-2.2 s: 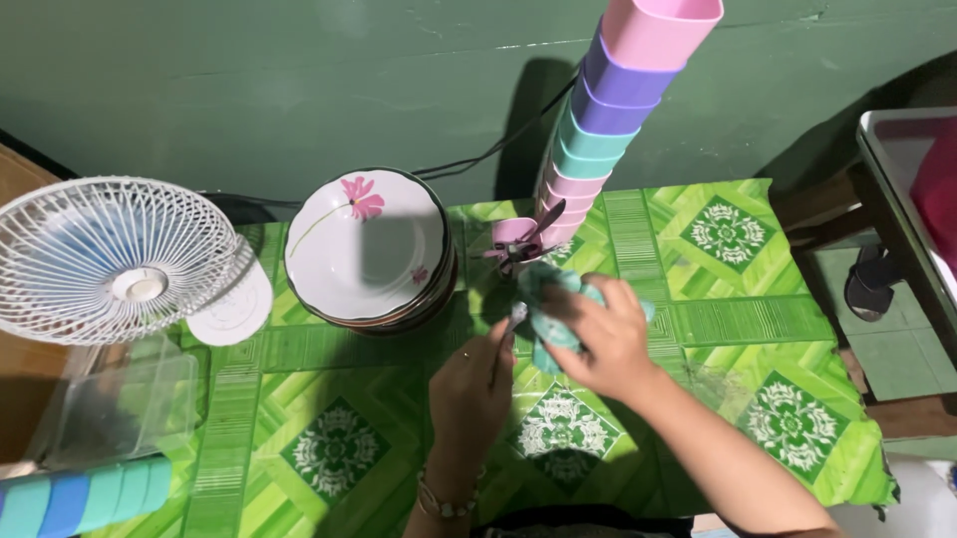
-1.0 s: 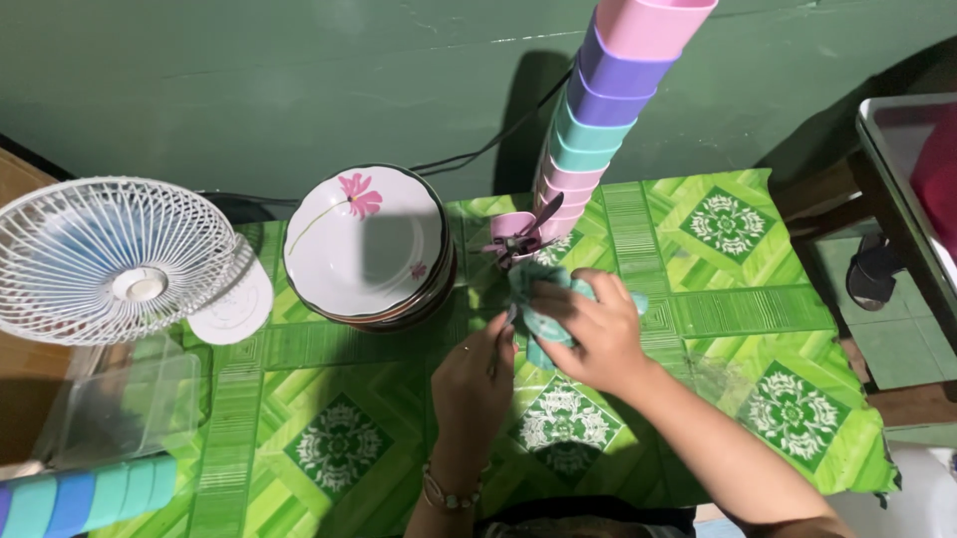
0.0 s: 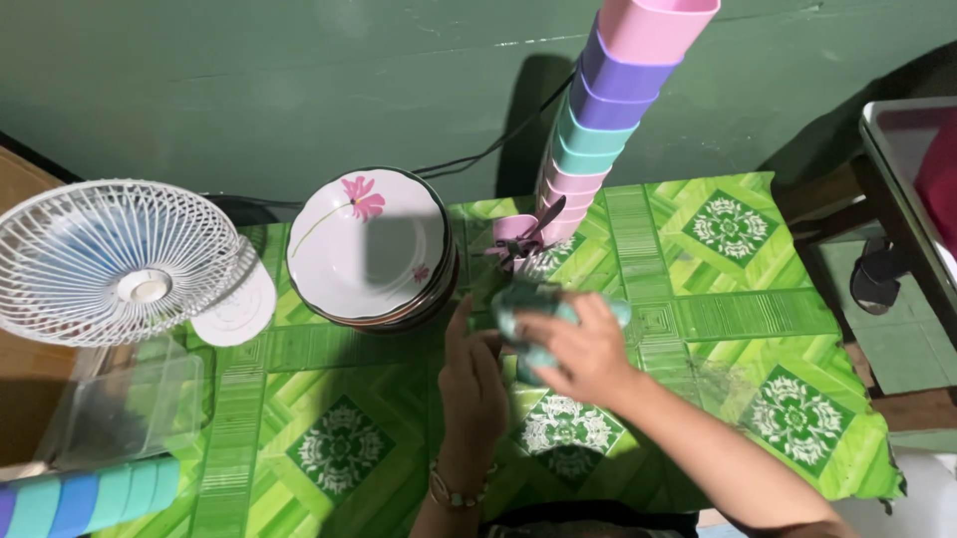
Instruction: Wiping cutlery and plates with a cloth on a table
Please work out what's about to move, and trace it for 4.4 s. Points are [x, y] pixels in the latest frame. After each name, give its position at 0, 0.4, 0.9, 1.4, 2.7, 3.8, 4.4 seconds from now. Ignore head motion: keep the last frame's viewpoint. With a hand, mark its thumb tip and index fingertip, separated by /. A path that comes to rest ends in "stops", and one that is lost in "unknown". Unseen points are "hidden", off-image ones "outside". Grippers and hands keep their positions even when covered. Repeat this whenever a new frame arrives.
teal cloth: [538, 320] [551, 301] [551, 303] [538, 276] [599, 290] [531, 300] [520, 320]
metal fork: [519, 296] [513, 312] [507, 316] [505, 315] [513, 255] hidden hidden
small pink cup holding cutlery: [516, 242] [516, 242] [516, 242] [516, 242] [516, 242] [513, 231] [497, 215]
left hand: [480, 344]/[466, 302] [514, 340]/[507, 313] [498, 331]/[509, 307] [501, 331]/[507, 306] [509, 271]/[497, 263] [511, 248]/[501, 243] [499, 239]/[493, 214]
right hand: [531, 343]/[524, 329] [552, 312]/[552, 285] [544, 319]/[543, 305] [538, 296]/[525, 287] [594, 280]/[602, 259] [524, 290]/[520, 264] [499, 281]/[499, 259]

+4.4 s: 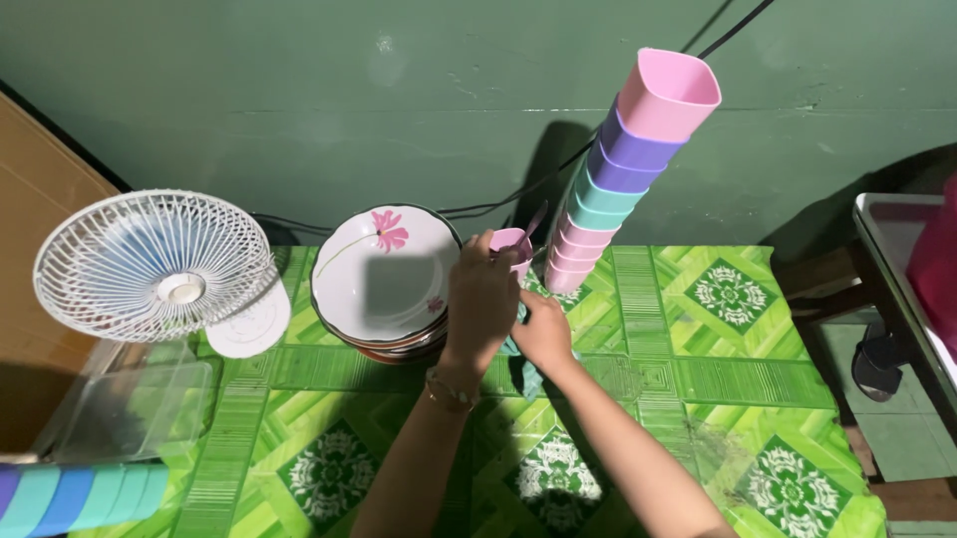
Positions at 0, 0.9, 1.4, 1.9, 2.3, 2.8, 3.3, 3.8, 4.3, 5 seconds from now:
teal cloth: [523, 356] [469, 341] [522, 349] [503, 356] [514, 350] [509, 373] [510, 345] [561, 292] [508, 351] [534, 392]
white plate with pink flowers: [384, 275] [377, 282] [408, 292] [537, 329] [554, 350] [537, 344] [534, 354] [554, 360] [548, 348] [545, 342]
left hand: [512, 275]/[509, 252] [341, 301]/[307, 290] [364, 308]/[339, 284] [453, 367]/[460, 334] [488, 367]/[493, 332] [462, 360]/[472, 335] [459, 359]/[471, 329] [485, 365]/[506, 342] [460, 356]/[492, 342] [461, 325]/[482, 302]
right hand: [507, 316]/[508, 295] [463, 285]/[452, 275] [499, 292]/[487, 272] [480, 402]/[475, 346] [495, 380]/[488, 377] [506, 404]/[483, 371] [506, 367]/[531, 363] [556, 299]/[568, 247] [499, 395]/[480, 350] [531, 429]/[521, 403]

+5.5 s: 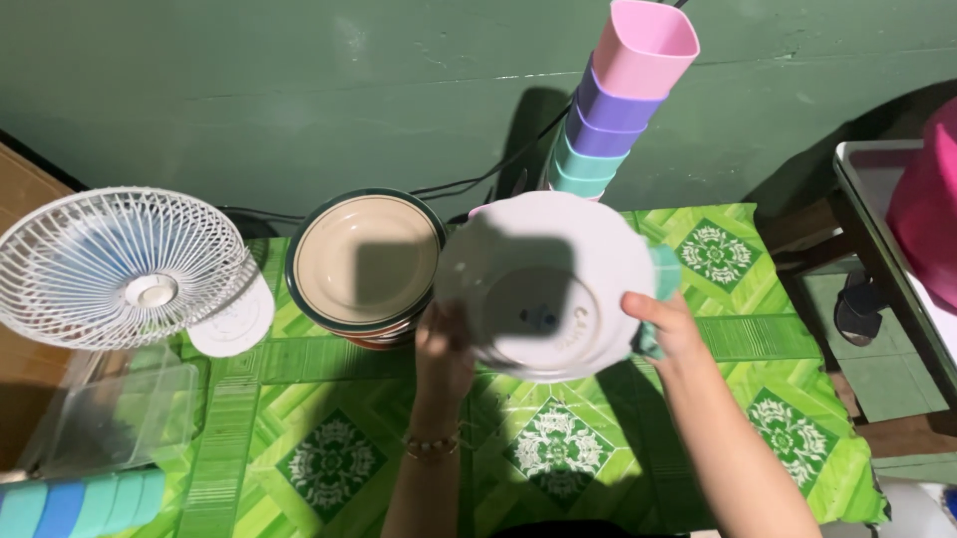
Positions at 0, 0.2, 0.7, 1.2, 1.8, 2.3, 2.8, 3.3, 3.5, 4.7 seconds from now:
teal cloth: [662, 284] [600, 269] [546, 260] [536, 247] [517, 352] [528, 281] [521, 300] [523, 267] [550, 238] [627, 396]
white plate with pink flowers: [544, 285] [500, 290] [518, 307] [522, 303] [490, 280] [523, 308] [526, 307] [520, 305] [518, 308] [545, 363]
left hand: [447, 308]/[464, 297] [426, 298]/[446, 294] [460, 336]/[469, 379] [466, 333]/[472, 375] [394, 304]/[440, 322] [442, 337]/[470, 377] [456, 342]/[480, 386] [461, 340]/[467, 382] [451, 347]/[468, 388] [458, 335]/[506, 331]
right hand: [597, 281]/[598, 231] [566, 268]/[585, 231] [542, 269]/[542, 237] [527, 263]/[536, 239] [497, 398]/[503, 386] [491, 336]/[500, 320] [492, 364]/[484, 328] [514, 327]/[546, 254] [544, 241]/[554, 216] [634, 432]/[605, 418]

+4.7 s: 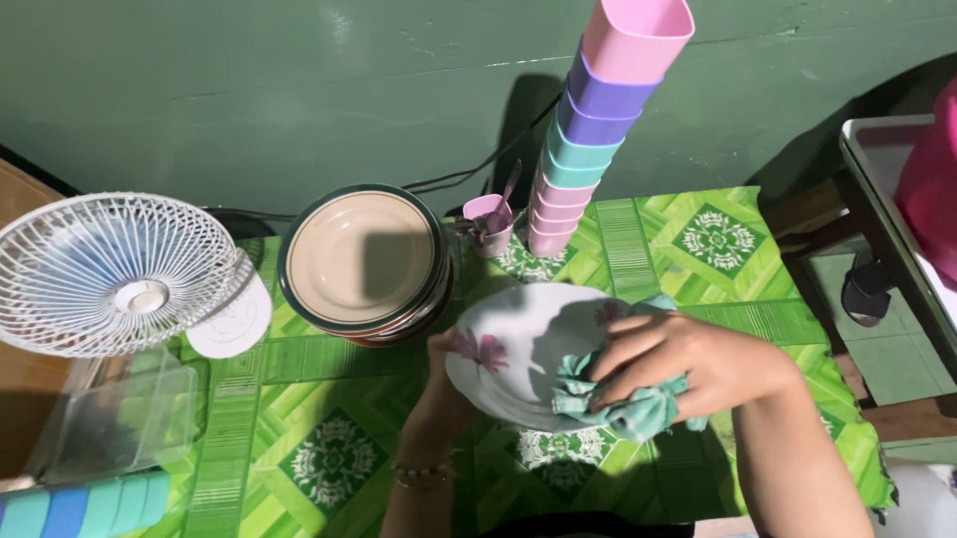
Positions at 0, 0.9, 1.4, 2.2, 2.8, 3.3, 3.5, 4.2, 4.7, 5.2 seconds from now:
teal cloth: [621, 392] [540, 270] [532, 252] [537, 275] [501, 335] [661, 319] [633, 291] [552, 249] [531, 283] [516, 290]
white plate with pink flowers: [541, 356] [497, 332] [514, 341] [495, 330] [512, 325] [551, 297] [517, 293] [519, 315] [523, 301] [512, 290]
left hand: [452, 329]/[500, 324] [432, 359]/[424, 352] [442, 373]/[453, 353] [411, 372]/[432, 340] [429, 345]/[455, 342] [430, 323]/[430, 267] [439, 314]/[433, 301] [457, 341]/[485, 380] [460, 327]/[484, 365] [442, 326]/[468, 360]
right hand: [627, 430]/[598, 414] [534, 305]/[516, 249] [530, 287]/[500, 228] [537, 322]/[512, 295] [494, 418]/[484, 359] [591, 331]/[592, 259] [585, 290]/[592, 238] [524, 276]/[551, 232] [512, 314]/[541, 258] [498, 341]/[503, 325]

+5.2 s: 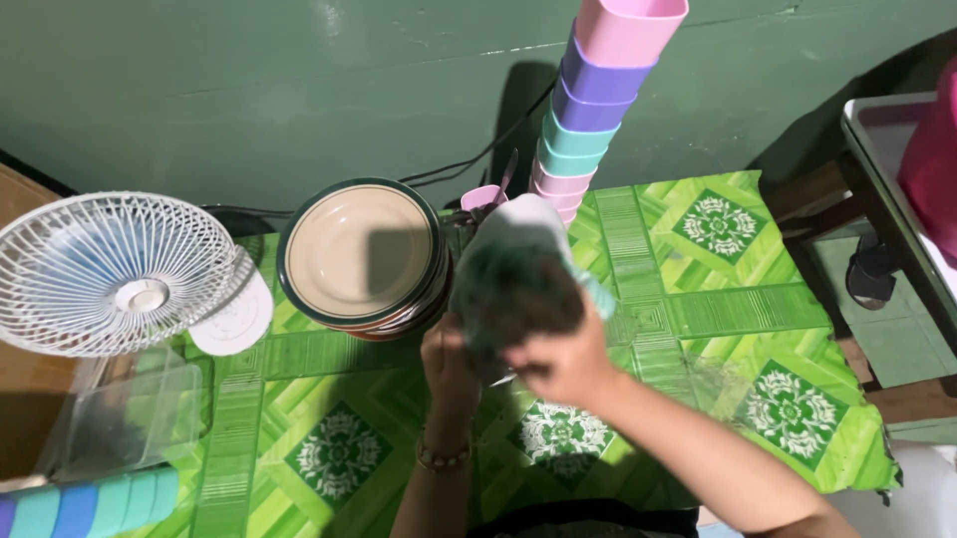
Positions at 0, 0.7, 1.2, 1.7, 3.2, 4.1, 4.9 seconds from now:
teal cloth: [516, 287] [516, 296] [556, 258] [526, 304] [512, 276] [512, 285] [612, 284]
white plate with pink flowers: [513, 287] [512, 290] [514, 295] [527, 301] [511, 301] [513, 303] [520, 313]
left hand: [443, 325]/[469, 359] [438, 325]/[457, 348] [439, 326]/[463, 345] [452, 338]/[482, 374] [443, 332]/[463, 371] [446, 335]/[474, 365] [423, 298]/[466, 314]
right hand: [499, 339]/[504, 323] [492, 355]/[501, 342] [542, 313]/[554, 277] [495, 357]/[497, 328] [500, 324]/[499, 283] [511, 325]/[501, 296] [585, 262]/[589, 238]

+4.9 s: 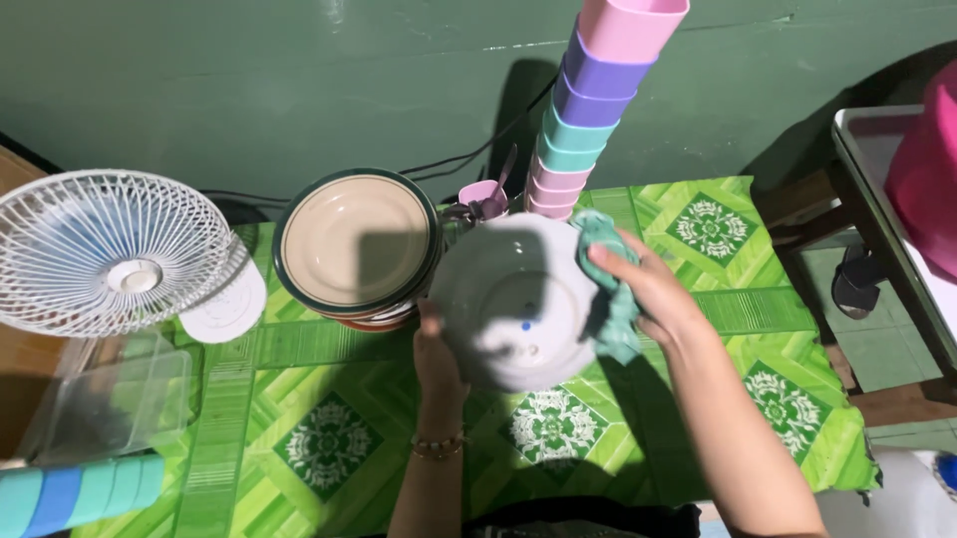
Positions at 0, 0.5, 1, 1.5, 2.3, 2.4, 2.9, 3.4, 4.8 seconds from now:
teal cloth: [609, 276] [631, 390] [541, 311] [557, 269] [551, 283] [556, 278] [514, 295] [517, 293] [618, 283]
white plate with pink flowers: [517, 302] [554, 353] [564, 350] [534, 330] [526, 321] [528, 321] [530, 312] [523, 312] [547, 292]
left hand: [422, 284]/[463, 303] [458, 309]/[515, 304] [484, 347]/[511, 326] [453, 358]/[467, 318] [439, 352]/[489, 313] [442, 363]/[484, 330] [447, 346]/[467, 326] [448, 339]/[472, 311] [463, 297]/[465, 263]
right hand: [583, 253]/[587, 231] [632, 426]/[628, 407] [512, 361]/[519, 315] [552, 312]/[531, 268] [533, 328]/[522, 291] [530, 318]/[534, 281] [504, 344]/[497, 303] [512, 337]/[495, 296] [567, 316]/[559, 267]

